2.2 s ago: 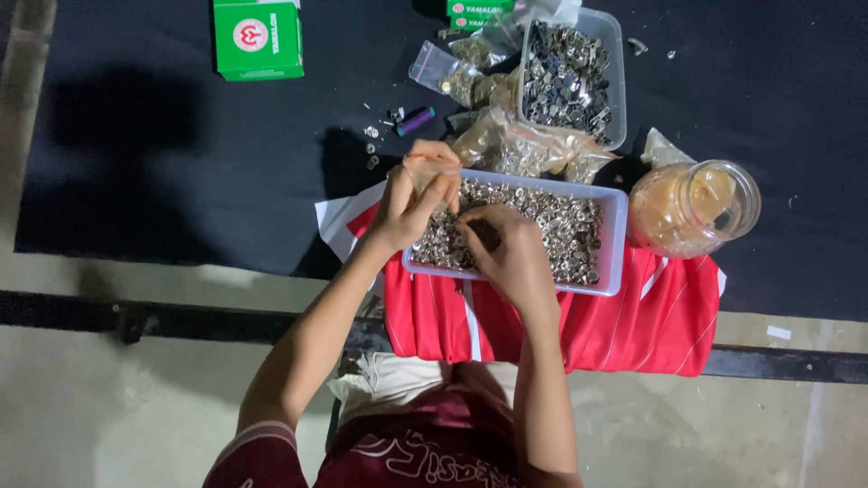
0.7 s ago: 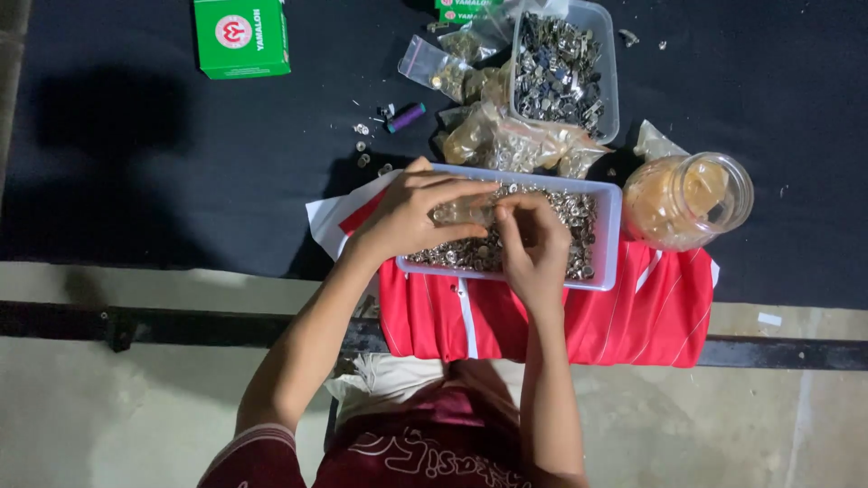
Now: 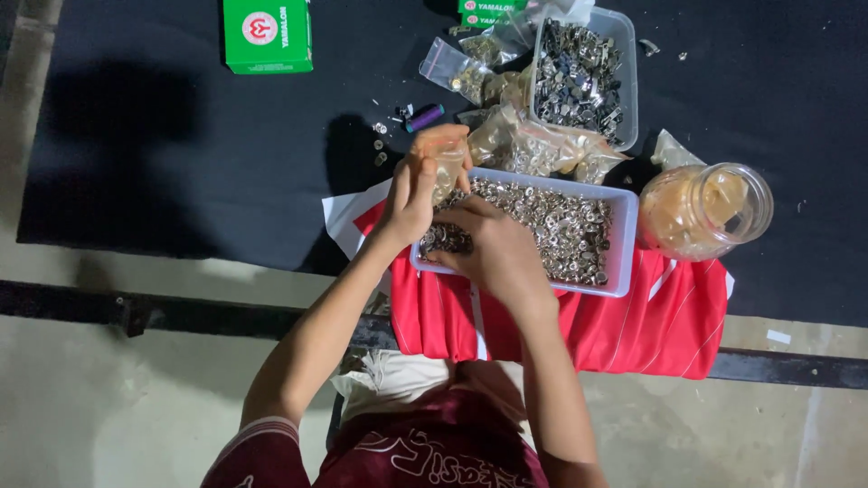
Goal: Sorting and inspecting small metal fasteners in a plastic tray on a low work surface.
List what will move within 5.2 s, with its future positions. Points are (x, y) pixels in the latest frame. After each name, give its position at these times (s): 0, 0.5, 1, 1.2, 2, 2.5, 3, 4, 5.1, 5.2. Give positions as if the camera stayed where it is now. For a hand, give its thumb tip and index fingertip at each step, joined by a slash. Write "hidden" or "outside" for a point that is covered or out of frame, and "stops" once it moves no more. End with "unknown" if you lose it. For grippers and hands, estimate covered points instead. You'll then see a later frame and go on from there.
small clear plastic bag: (445, 171) (455, 169) (461, 193) (459, 190) (463, 198) (466, 194) (464, 194) (454, 178) (447, 161) (448, 162)
left hand: (426, 162)/(463, 130) (442, 169)/(471, 136) (495, 209)/(503, 172) (492, 196)/(509, 169) (493, 205)/(508, 182) (504, 213)/(509, 176) (492, 197)/(501, 178) (478, 187)/(471, 152) (433, 157)/(458, 128) (438, 166)/(462, 127)
right hand: (433, 259)/(432, 224) (443, 234)/(440, 226) (478, 214)/(496, 200) (485, 212)/(506, 196) (484, 214)/(503, 201) (510, 206)/(517, 199) (508, 209)/(508, 184) (484, 211)/(480, 205) (459, 231)/(464, 207) (462, 228)/(462, 209)

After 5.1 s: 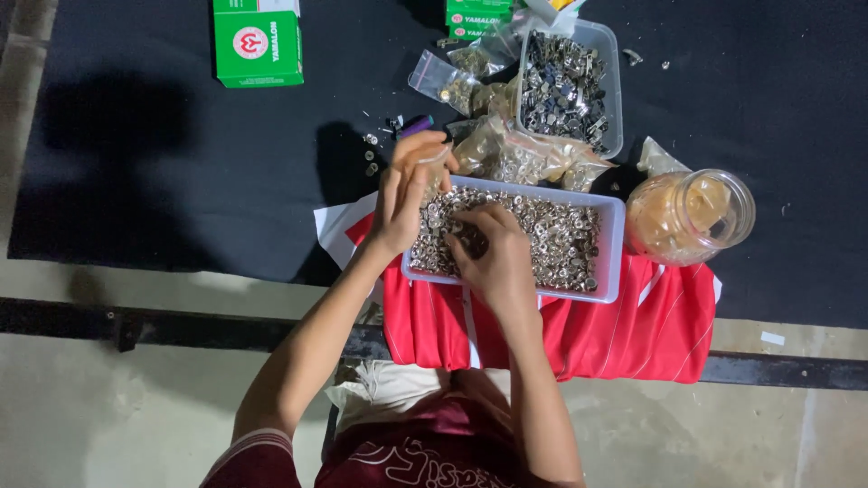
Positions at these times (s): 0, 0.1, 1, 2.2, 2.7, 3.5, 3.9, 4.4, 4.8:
left hand: (420, 168)/(444, 139) (425, 177)/(448, 138) (461, 199)/(474, 153) (430, 181)/(468, 162) (448, 186)/(473, 156) (411, 177)/(453, 146) (427, 177)/(449, 139) (431, 177)/(452, 144) (427, 178)/(455, 147)
right hand: (448, 239)/(453, 215) (452, 236)/(451, 218) (470, 228)/(471, 208) (478, 223)/(470, 212) (447, 238)/(453, 210) (447, 225)/(453, 198) (487, 218)/(477, 196) (446, 237)/(454, 216) (484, 220)/(475, 202)

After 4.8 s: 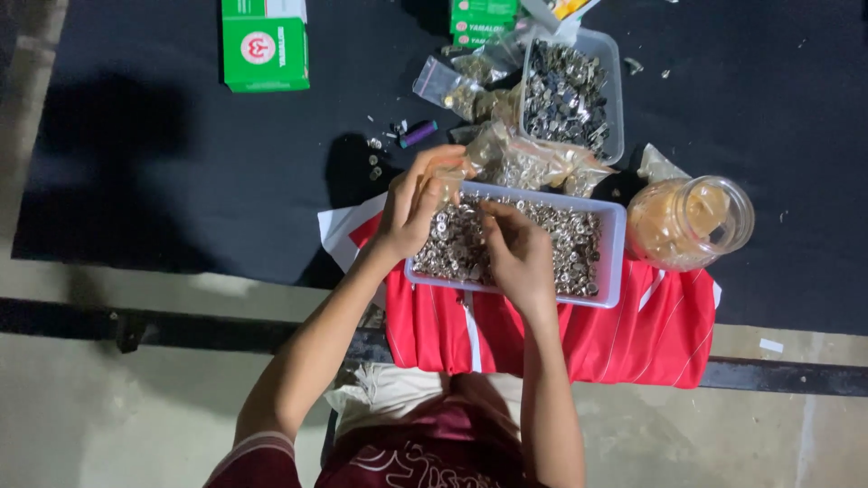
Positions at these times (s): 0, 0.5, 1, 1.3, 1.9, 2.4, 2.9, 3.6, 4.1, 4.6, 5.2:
small clear plastic bag: (445, 183) (445, 189) (444, 186) (451, 194) (493, 225) (487, 223) (487, 216) stops
left hand: (432, 181)/(460, 152) (463, 194)/(462, 151) (462, 197)/(472, 159) (459, 189)/(480, 166) (499, 234)/(492, 236) (519, 252)/(519, 198) (505, 232)/(519, 203) (503, 226)/(506, 203) (503, 226)/(513, 205) (508, 231)/(510, 204) (497, 218)/(505, 202)
right hand: (487, 224)/(478, 206) (463, 242)/(459, 219) (438, 254)/(436, 226) (477, 244)/(468, 220) (540, 243)/(535, 234) (532, 254)/(523, 219) (523, 250)/(533, 220) (521, 247)/(520, 217) (521, 246)/(526, 215) (531, 241)/(522, 224) (644, 319)/(655, 265)

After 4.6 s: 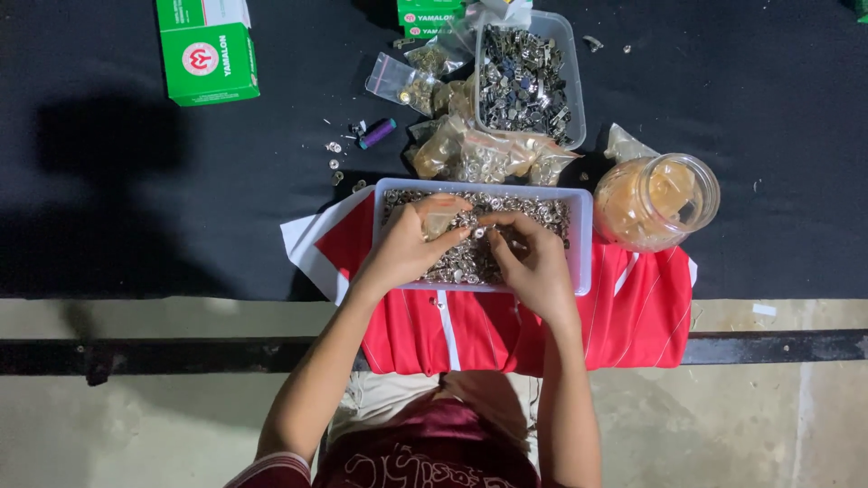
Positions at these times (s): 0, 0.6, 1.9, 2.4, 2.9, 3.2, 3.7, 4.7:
left hand: (467, 230)/(468, 202) (455, 217)/(463, 200) (456, 216)/(469, 200) (469, 254)/(472, 217) (464, 234)/(471, 221) (463, 234)/(468, 230) (461, 227)/(468, 217) (466, 237)/(467, 222)
right hand: (492, 238)/(482, 221) (603, 312)/(610, 256) (492, 228)/(495, 195) (477, 262)/(483, 215) (479, 246)/(474, 226) (480, 241)/(473, 221) (459, 269)/(466, 225) (476, 249)/(473, 234)

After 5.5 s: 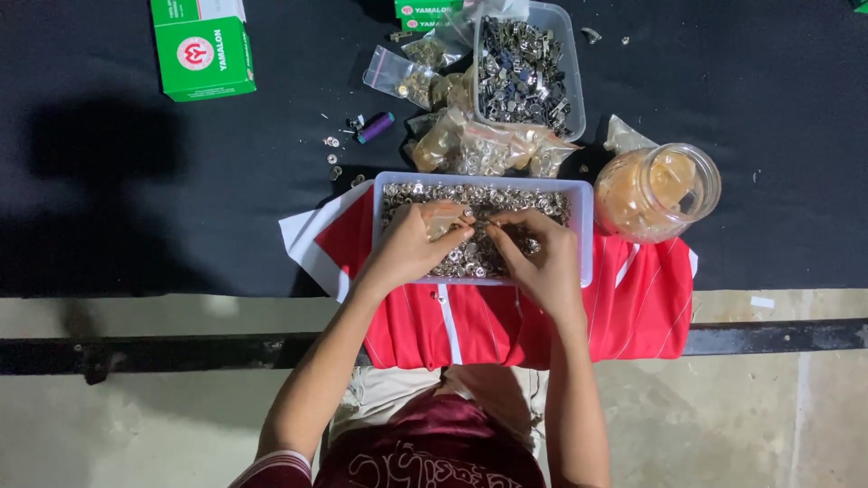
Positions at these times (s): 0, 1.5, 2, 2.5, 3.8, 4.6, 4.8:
left hand: (470, 234)/(465, 214) (457, 211)/(462, 212) (467, 234)/(471, 212) (467, 236)/(470, 215) (462, 246)/(469, 221) (466, 227)/(463, 209) (469, 233)/(466, 211)
right hand: (489, 230)/(492, 220) (457, 261)/(484, 213) (472, 254)/(479, 224) (484, 250)/(480, 221) (493, 242)/(481, 219) (488, 231)/(487, 219) (513, 241)/(515, 239)

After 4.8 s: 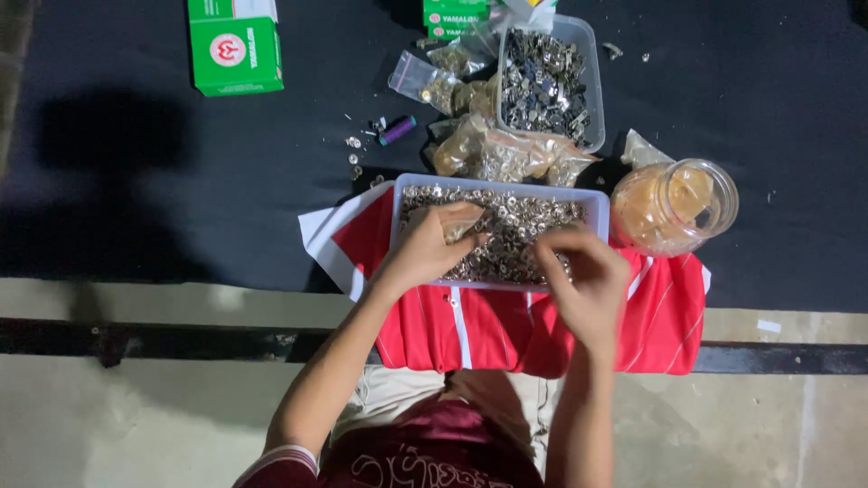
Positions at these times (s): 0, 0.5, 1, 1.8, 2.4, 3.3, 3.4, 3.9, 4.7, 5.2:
small clear plastic bag: (460, 228) (461, 228) (455, 232) (463, 224) (464, 227) (466, 221) (468, 222) (476, 233) (486, 211) (461, 204)
left hand: (489, 238)/(487, 216) (482, 228)/(489, 220) (488, 249)/(494, 219) (479, 224)/(485, 213) (474, 236)/(489, 202) (480, 213)/(489, 206) (486, 221)/(492, 212) (491, 235)/(502, 229) (505, 226)/(505, 209) (471, 209)/(478, 199)
right hand: (534, 247)/(536, 244) (421, 393)/(355, 346) (479, 251)/(474, 250) (498, 243)/(497, 219) (499, 246)/(497, 219) (487, 262)/(488, 237) (489, 256)/(488, 242) (529, 225)/(532, 213) (527, 221)/(516, 212) (495, 262)/(500, 218)

